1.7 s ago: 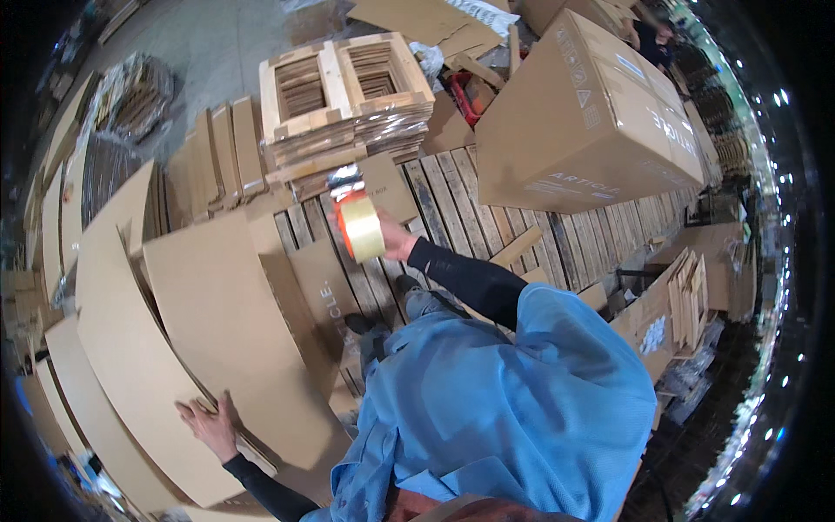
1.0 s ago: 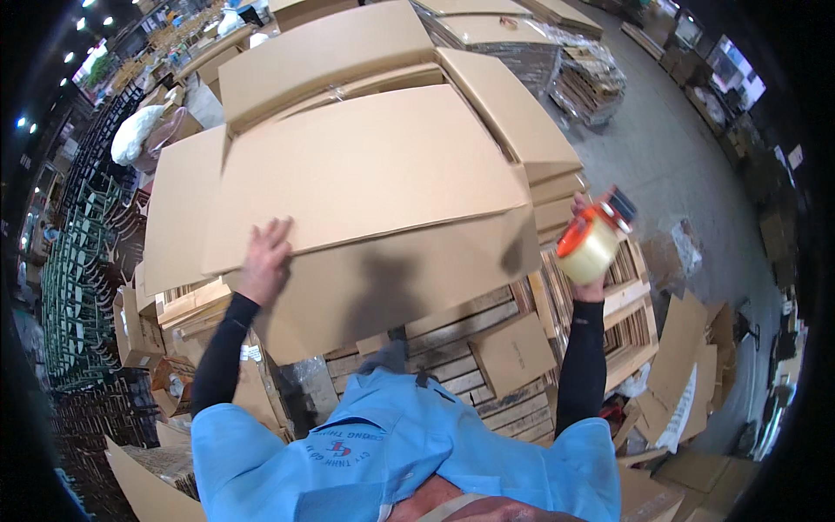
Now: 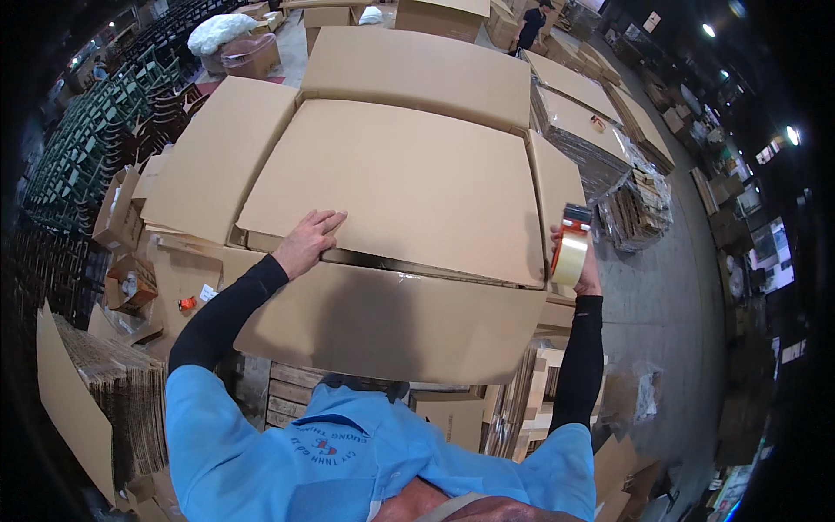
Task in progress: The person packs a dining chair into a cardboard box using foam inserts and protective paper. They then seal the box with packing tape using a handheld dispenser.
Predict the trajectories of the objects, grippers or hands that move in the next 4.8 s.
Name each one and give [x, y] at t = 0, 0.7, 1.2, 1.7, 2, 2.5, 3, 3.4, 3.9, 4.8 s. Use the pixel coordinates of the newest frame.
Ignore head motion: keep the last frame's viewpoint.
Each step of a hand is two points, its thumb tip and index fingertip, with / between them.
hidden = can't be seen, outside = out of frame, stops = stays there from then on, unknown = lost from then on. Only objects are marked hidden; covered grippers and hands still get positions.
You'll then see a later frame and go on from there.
orange tape dispenser with clear tape: [570, 249] [510, 237] [506, 253] [519, 252] [522, 251] [521, 246] [492, 223] [449, 199] [423, 210] [378, 231]
flat cardboard sheet: [404, 185] [398, 194] [402, 210] [385, 211] stops
rectangular wooden frame: hidden hidden hidden hidden hidden hidden [193, 203] [193, 203] [189, 205] [87, 119]
left hand: [323, 245]/[328, 243] [341, 168]/[326, 154] [423, 152]/[409, 135] [348, 132]/[331, 120] [361, 171]/[347, 162] [378, 295]/[369, 274] [177, 297]/[183, 295] [255, 235]/[242, 221] [246, 232]/[237, 218] [38, 145]/[54, 127]
right hand: [564, 234]/[555, 227] [503, 229]/[503, 216] [501, 247]/[504, 234] [510, 247]/[505, 245] [515, 242]/[510, 239] [516, 231]/[506, 222] [477, 211]/[476, 199] [425, 183]/[441, 178] [430, 180]/[456, 173] [367, 217]/[372, 199]

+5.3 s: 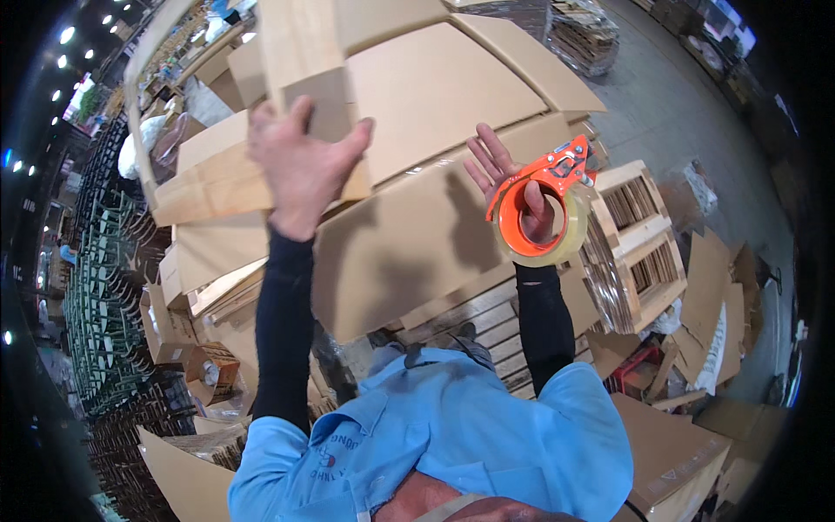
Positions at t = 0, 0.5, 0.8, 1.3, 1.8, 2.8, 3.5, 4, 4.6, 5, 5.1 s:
orange tape dispenser with clear tape: [543, 205] [556, 243] [514, 212] [529, 168] [551, 90] [546, 122] [522, 110] [559, 100] [523, 103] [509, 79] [489, 69]
rectangular wooden frame: [235, 104] [369, 128] [364, 140] [373, 131] [395, 117] [399, 125] [417, 127] [431, 118] [413, 132] stops
left hand: [364, 130]/[309, 109] [437, 161]/[403, 144] [249, 174]/[221, 179] [237, 195]/[213, 204] [272, 237]/[250, 243] [362, 217]/[345, 207] [458, 183]/[440, 172] [488, 181]/[470, 143] [485, 181]/[458, 151] [481, 182]/[469, 158] [465, 155]/[457, 135]
right hand: [533, 186]/[509, 165] [542, 222]/[531, 203] [507, 206]/[495, 199] [522, 159]/[515, 152] [550, 88]/[538, 88] [545, 117]/[540, 113] [523, 108]/[515, 100] [545, 79]/[520, 79] [519, 92]/[519, 103] [507, 73]/[499, 69] [489, 68]/[482, 64]

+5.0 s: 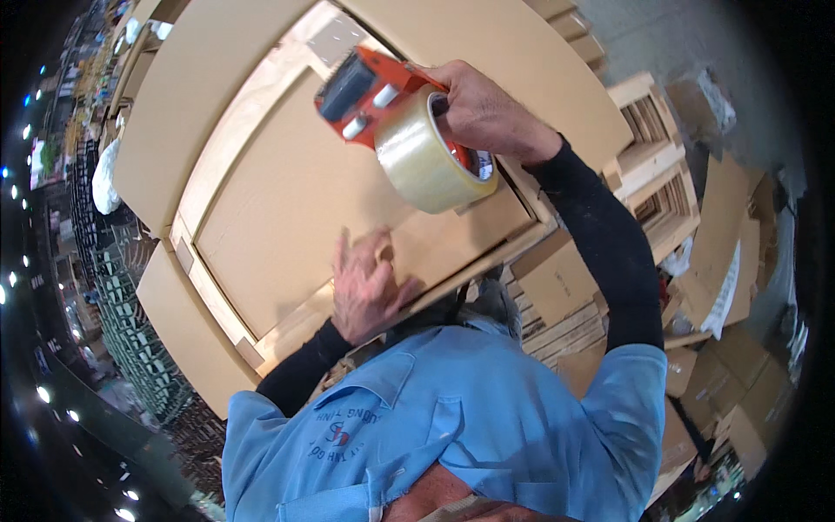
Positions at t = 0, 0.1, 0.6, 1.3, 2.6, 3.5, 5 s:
orange tape dispenser with clear tape: [411, 134] [380, 100] [418, 113] [480, 64] [692, 161] [508, 258] hidden
rectangular wooden frame: [326, 209] [326, 209] [326, 209] [325, 236] [308, 292] stops
large cardboard box: [333, 209] [333, 209] [333, 209] [333, 209] [338, 306] [354, 295] [278, 317]
left hand: [405, 278]/[384, 251] [374, 265]/[356, 243] [291, 77]/[266, 77] [208, 211]/[204, 213] [273, 402]/[256, 392] [302, 408]/[299, 401] [269, 461]/[232, 470]
right hand: [402, 127]/[390, 112] [378, 102]/[367, 90] [415, 67]/[388, 72] [470, 34]/[431, 41] [686, 146]/[676, 124] [496, 272]/[491, 268] unknown

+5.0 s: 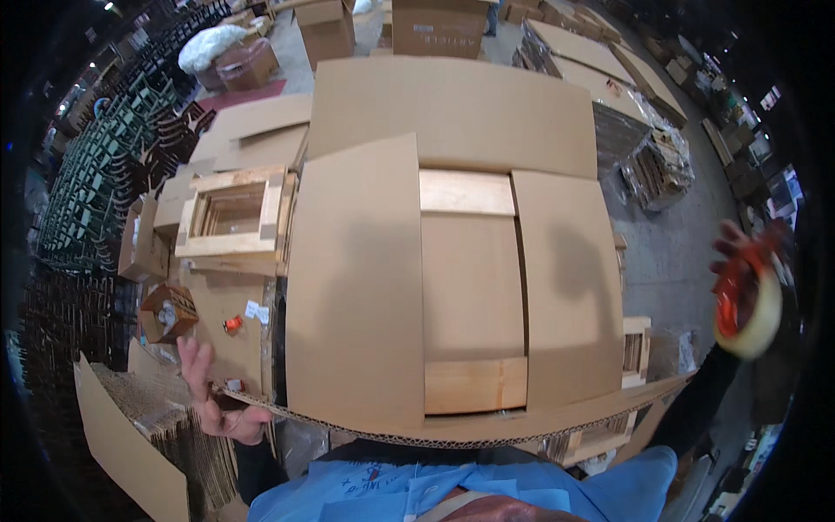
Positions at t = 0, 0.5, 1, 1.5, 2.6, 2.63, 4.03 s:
orange tape dispenser with clear tape: [748, 300] [689, 458] [662, 408] [544, 258] [524, 280] stops
large cardboard box: [450, 281] [443, 327] [465, 292] [458, 289] [439, 312] [441, 315] [462, 323]
left hand: [269, 425]/[204, 397] [358, 457]/[315, 408] [395, 295]/[393, 311] [419, 245]/[403, 220] [312, 281]/[296, 264] [308, 282]/[289, 262] [436, 194]/[418, 182]
right hand: [746, 263]/[727, 231] [722, 454]/[737, 448] [661, 404]/[661, 405] [534, 239]/[523, 232] [519, 258]/[506, 251] [515, 261]/[502, 254] [506, 256]/[499, 245]

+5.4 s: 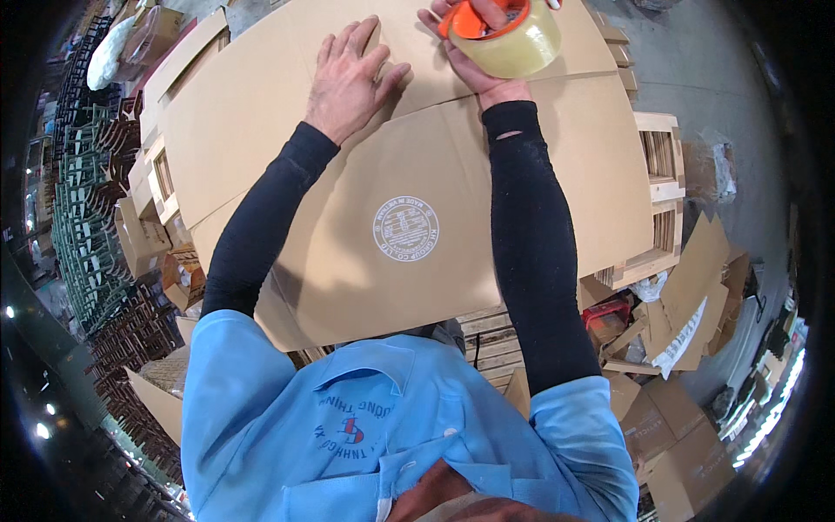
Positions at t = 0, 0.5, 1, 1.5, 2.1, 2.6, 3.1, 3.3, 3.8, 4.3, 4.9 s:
orange tape dispenser with clear tape: [502, 29] [565, 55] outside [402, 7] [422, 232] [470, 367] [520, 365] [551, 376] [180, 256] [241, 216] [232, 253]
large cardboard box: [398, 130] [392, 148] [387, 159] stops
left hand: [403, 71]/[381, 56] [310, 8]/[302, 16] [321, 13]/[320, 5] outside [381, 16]/[365, 2] [453, 238]/[446, 187] [473, 313]/[475, 275] [338, 180]/[293, 147] [378, 195]/[330, 158] [380, 195]/[331, 146] [401, 300]/[373, 269]
right hand: [471, 5]/outside [549, 31]/[533, 14] outside outside [433, 247]/[445, 233] [460, 394]/[466, 374] [515, 367]/[522, 349] [556, 387]/[554, 350] [177, 268]/[177, 253] [239, 235]/[237, 222] [258, 263]/[220, 255]

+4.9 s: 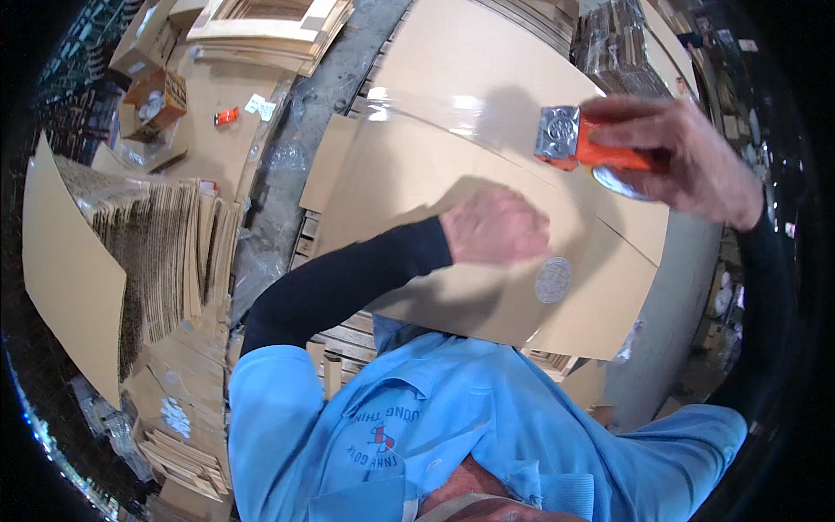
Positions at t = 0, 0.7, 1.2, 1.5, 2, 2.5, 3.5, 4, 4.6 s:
orange tape dispenser with clear tape: [600, 147] [656, 273] [644, 280] [633, 282] [616, 277] [614, 260] [653, 247] [641, 288] [615, 350]
left hand: [538, 265]/[528, 229] [568, 282]/[565, 231] [576, 294]/[559, 255] [588, 316]/[581, 277] [614, 322]/[609, 289] [556, 300]/[559, 267] [610, 279]/[600, 246] [582, 278]/[578, 245] [552, 259]/[536, 243]
right hand: [622, 177]/[596, 138] [660, 292]/[661, 278] [645, 296]/[647, 285] [635, 297]/[638, 286] [612, 290]/[620, 282] [594, 268]/[589, 264] [654, 254]/[653, 246] [596, 243]/[595, 239] [615, 361]/[613, 356]

